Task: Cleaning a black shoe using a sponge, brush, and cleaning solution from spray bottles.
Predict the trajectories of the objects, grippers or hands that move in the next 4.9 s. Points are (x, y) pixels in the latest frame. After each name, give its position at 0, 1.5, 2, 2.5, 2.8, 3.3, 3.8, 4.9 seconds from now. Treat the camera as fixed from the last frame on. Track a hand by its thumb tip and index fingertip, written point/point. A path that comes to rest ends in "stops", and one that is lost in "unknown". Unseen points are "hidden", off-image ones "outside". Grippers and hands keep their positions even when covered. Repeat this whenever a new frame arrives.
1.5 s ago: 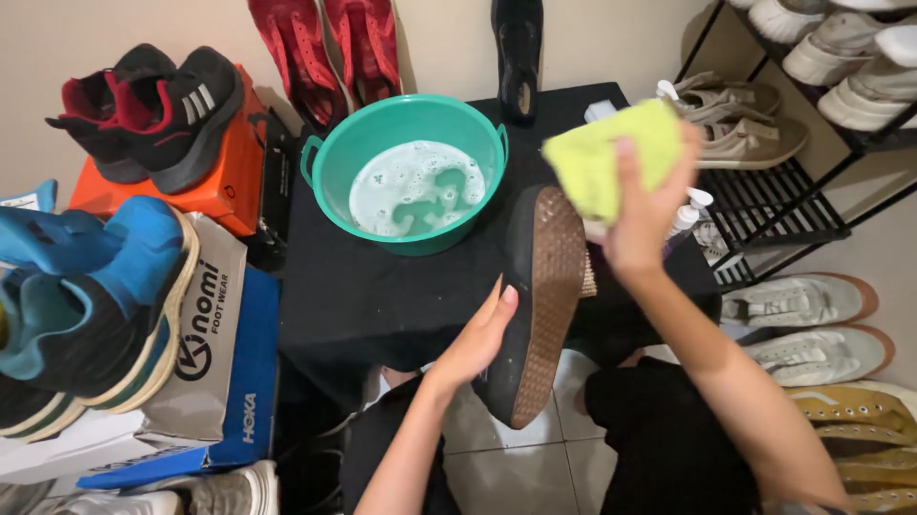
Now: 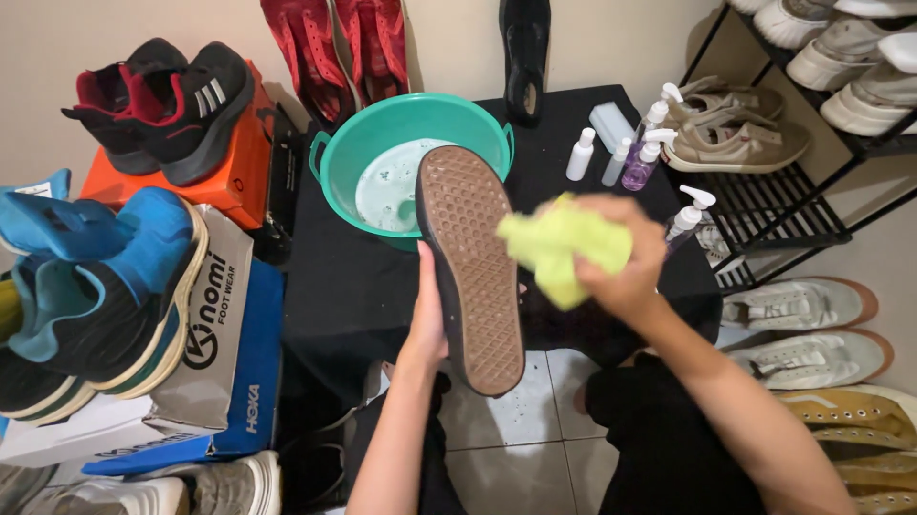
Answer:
black canvas shoe: (470, 269) (459, 248) (468, 249) (469, 248) (468, 250) (476, 251) (440, 258) (468, 246)
yellow microfiber cloth: (563, 249) (549, 251) (529, 252) (524, 262) (553, 239) (534, 250) (529, 275) (536, 312)
left hand: (432, 217)/(461, 236) (461, 245)/(432, 218) (471, 248)/(443, 217) (470, 246)/(445, 216) (467, 248)/(444, 221) (464, 247)/(446, 221) (395, 233)/(427, 225) (461, 250)/(413, 232)
right hand: (566, 258)/(583, 213) (536, 253)/(517, 225) (517, 263)/(490, 249) (514, 266)/(489, 247) (544, 231)/(541, 195) (526, 255)/(521, 237) (528, 288)/(526, 251) (493, 328)/(499, 273)

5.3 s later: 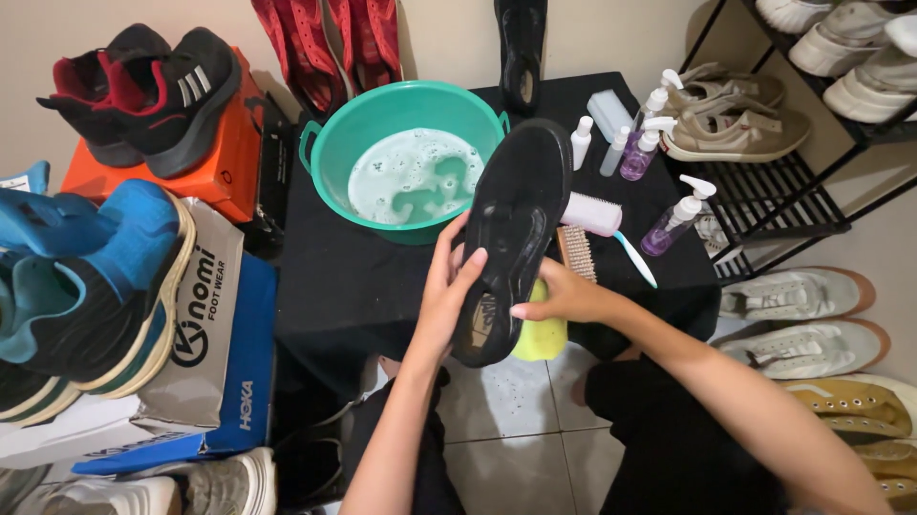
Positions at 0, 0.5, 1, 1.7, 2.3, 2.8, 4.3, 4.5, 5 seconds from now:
black canvas shoe: (512, 236) (445, 240) (470, 242) (443, 223) (479, 244) (475, 247) (540, 261) (536, 329) (536, 329)
yellow microfiber cloth: (540, 326) (554, 264) (546, 283) (529, 322) (566, 261) (577, 254) (586, 239) (571, 245) (518, 262)
left hand: (484, 251)/(468, 207) (467, 249)/(421, 210) (462, 239)/(403, 210) (416, 227)/(365, 216) (453, 246)/(432, 235) (448, 251)/(428, 242) (506, 256)/(475, 254) (510, 243)/(480, 234) (483, 241)/(479, 245)
right hand: (520, 313)/(507, 270) (544, 229)/(548, 214) (525, 244)/(527, 236) (495, 312)/(499, 276) (550, 232)/(568, 213) (563, 220)/(584, 199) (583, 202)/(598, 188) (569, 206)/(572, 196) (520, 259)/(531, 229)

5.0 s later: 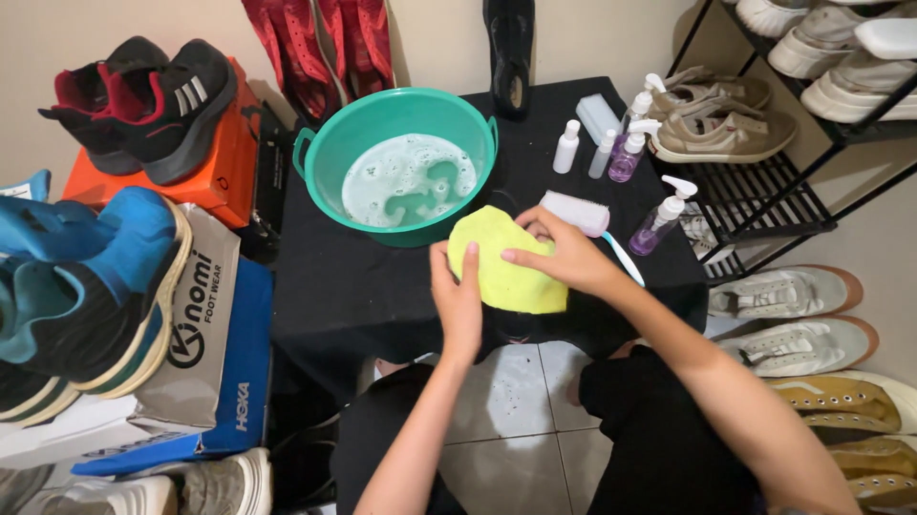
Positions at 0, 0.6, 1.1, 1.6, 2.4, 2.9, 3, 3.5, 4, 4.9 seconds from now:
yellow microfiber cloth: (506, 262) (509, 237) (509, 243) (500, 295) (527, 250) (534, 226) (527, 243) (511, 245) stops
left hand: (470, 242)/(466, 245) (450, 234)/(434, 224) (476, 229)/(470, 225) (489, 244)/(501, 220) (399, 214)/(460, 189) (514, 275)/(494, 228) (490, 256)/(474, 235) (464, 249)/(465, 222) (434, 240)/(446, 229) (424, 260)/(460, 266)
right hand: (507, 258)/(519, 230) (533, 235)/(522, 215) (565, 199)/(539, 232) (563, 218)/(518, 227) (559, 223)/(552, 174) (568, 206)/(598, 138) (574, 207)/(612, 132) (581, 206)/(602, 150) (569, 218)/(564, 177) (589, 209)/(574, 212)

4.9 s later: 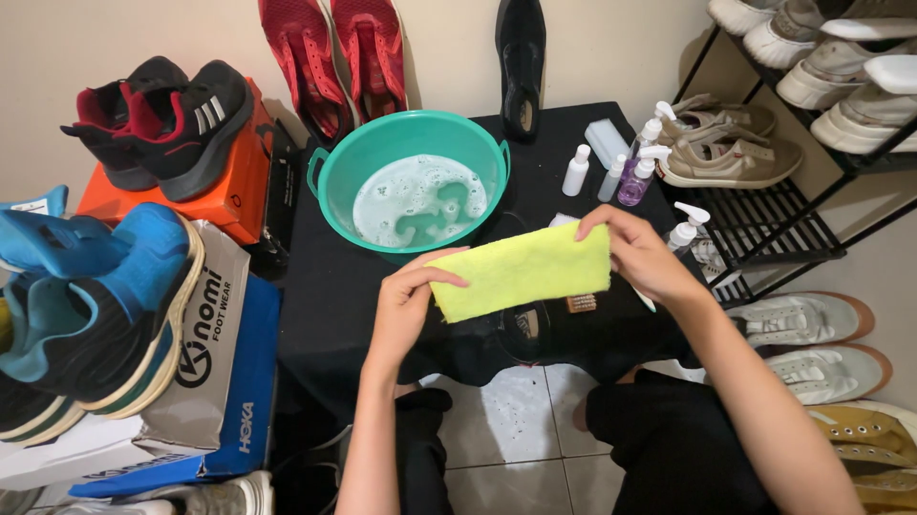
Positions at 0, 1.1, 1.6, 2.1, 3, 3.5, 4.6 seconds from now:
black canvas shoe: (523, 318) (523, 318) (523, 318) (532, 291) (519, 295) (555, 327) (514, 242)
yellow microfiber cloth: (519, 270) (564, 166) (530, 171) (514, 169) stops
small clear spray bottle: (612, 179) (612, 179) (612, 179) (612, 179) (604, 192) (606, 207) (594, 222)
left hand: (433, 279)/(468, 285) (473, 272)/(475, 255) (516, 315)/(485, 310) (520, 311)/(481, 309) (497, 314)/(478, 312) (500, 324)/(493, 317) (501, 305)/(456, 256)
right hand: (595, 230)/(580, 233) (599, 164)/(582, 165) (570, 168)/(566, 170) (574, 191)/(593, 167) (597, 195)/(597, 189) (626, 161)/(644, 150) (604, 187)/(591, 178)

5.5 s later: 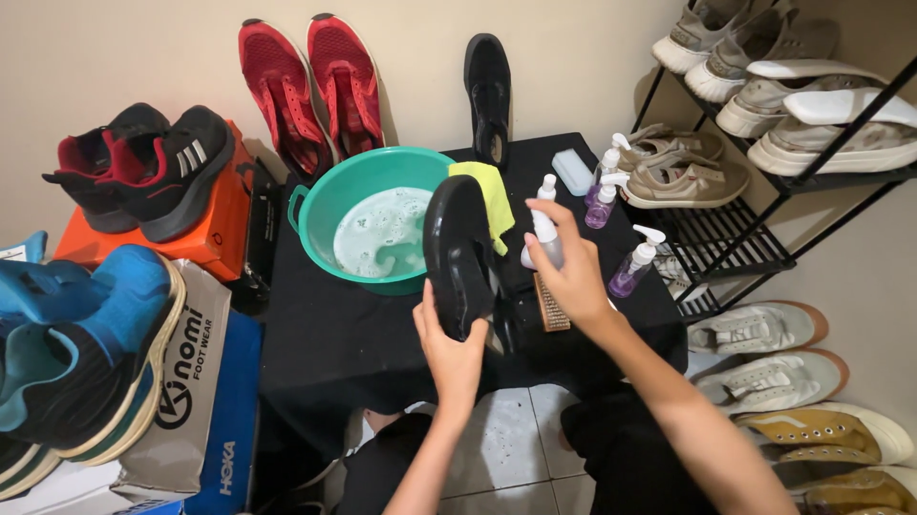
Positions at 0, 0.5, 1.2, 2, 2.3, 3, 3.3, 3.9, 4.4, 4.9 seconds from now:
black canvas shoe: (464, 266) (477, 270) (433, 249) (416, 241) (412, 234) (394, 240) (397, 237) (461, 250) (461, 251) (479, 263)
small clear spray bottle: (547, 237) (558, 231) (536, 263) (556, 252) (546, 267) (542, 273) (532, 282) (569, 247) (603, 241) (560, 241)
left hand: (482, 327)/(428, 279) (492, 333)/(440, 281) (457, 314)/(396, 269) (436, 303)/(382, 268) (433, 293)/(387, 261) (413, 274)/(367, 259) (418, 271)/(375, 258) (424, 308)/(435, 287) (425, 304)/(439, 285) (449, 318)/(442, 266)
right hand: (528, 243)/(532, 203) (539, 229)/(546, 193) (521, 256)/(517, 235) (542, 253)/(540, 226) (527, 268)/(530, 240) (529, 269)/(525, 247) (524, 281)/(516, 262) (546, 244)/(559, 210) (586, 229)/(592, 210) (534, 242)/(553, 205)

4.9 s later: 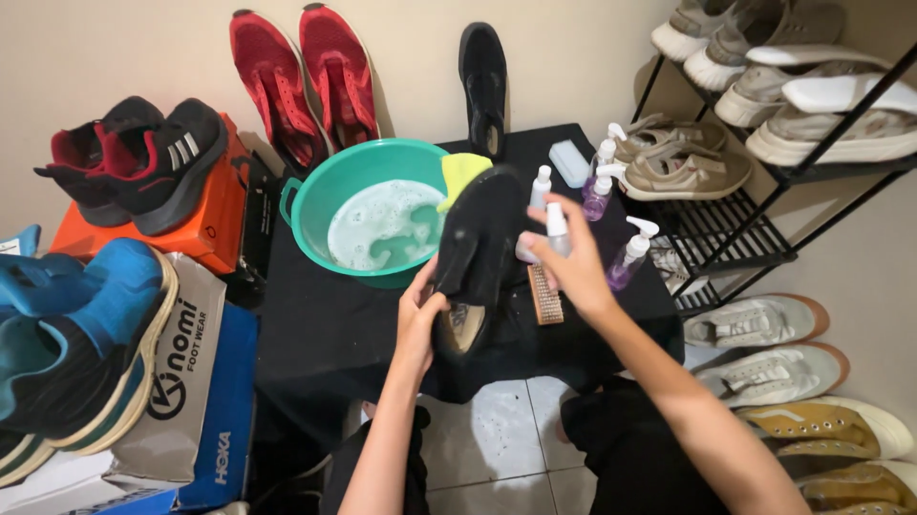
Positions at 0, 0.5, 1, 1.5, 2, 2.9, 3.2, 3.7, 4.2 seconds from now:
black canvas shoe: (477, 255) (475, 240) (476, 152) (378, 65) (382, 74) (392, 110) (396, 115) (410, 121) (388, 126)
black canvas shoe: (483, 89) (483, 89) (483, 89) (483, 89) (483, 89) (442, 80) (451, 100) (467, 115) (430, 92)
small clear spray bottle: (557, 232) (520, 255) (530, 162) (466, 103) (429, 112) (437, 113) (466, 117) (505, 128) (499, 114)
left hand: (448, 310)/(441, 257) (472, 299)/(436, 247) (489, 229)/(429, 169) (372, 129)/(362, 91) (376, 134)/(360, 100) (390, 142)/(371, 137) (397, 141)/(359, 113) (400, 137)/(359, 117) (414, 125)/(382, 108)
right hand: (532, 233)/(551, 196) (493, 251)/(495, 235) (496, 157)/(502, 160) (441, 81)/(447, 94) (398, 109)/(422, 108) (432, 130)/(442, 111) (475, 155)/(481, 112) (505, 153)/(516, 126) (490, 133)/(497, 110)

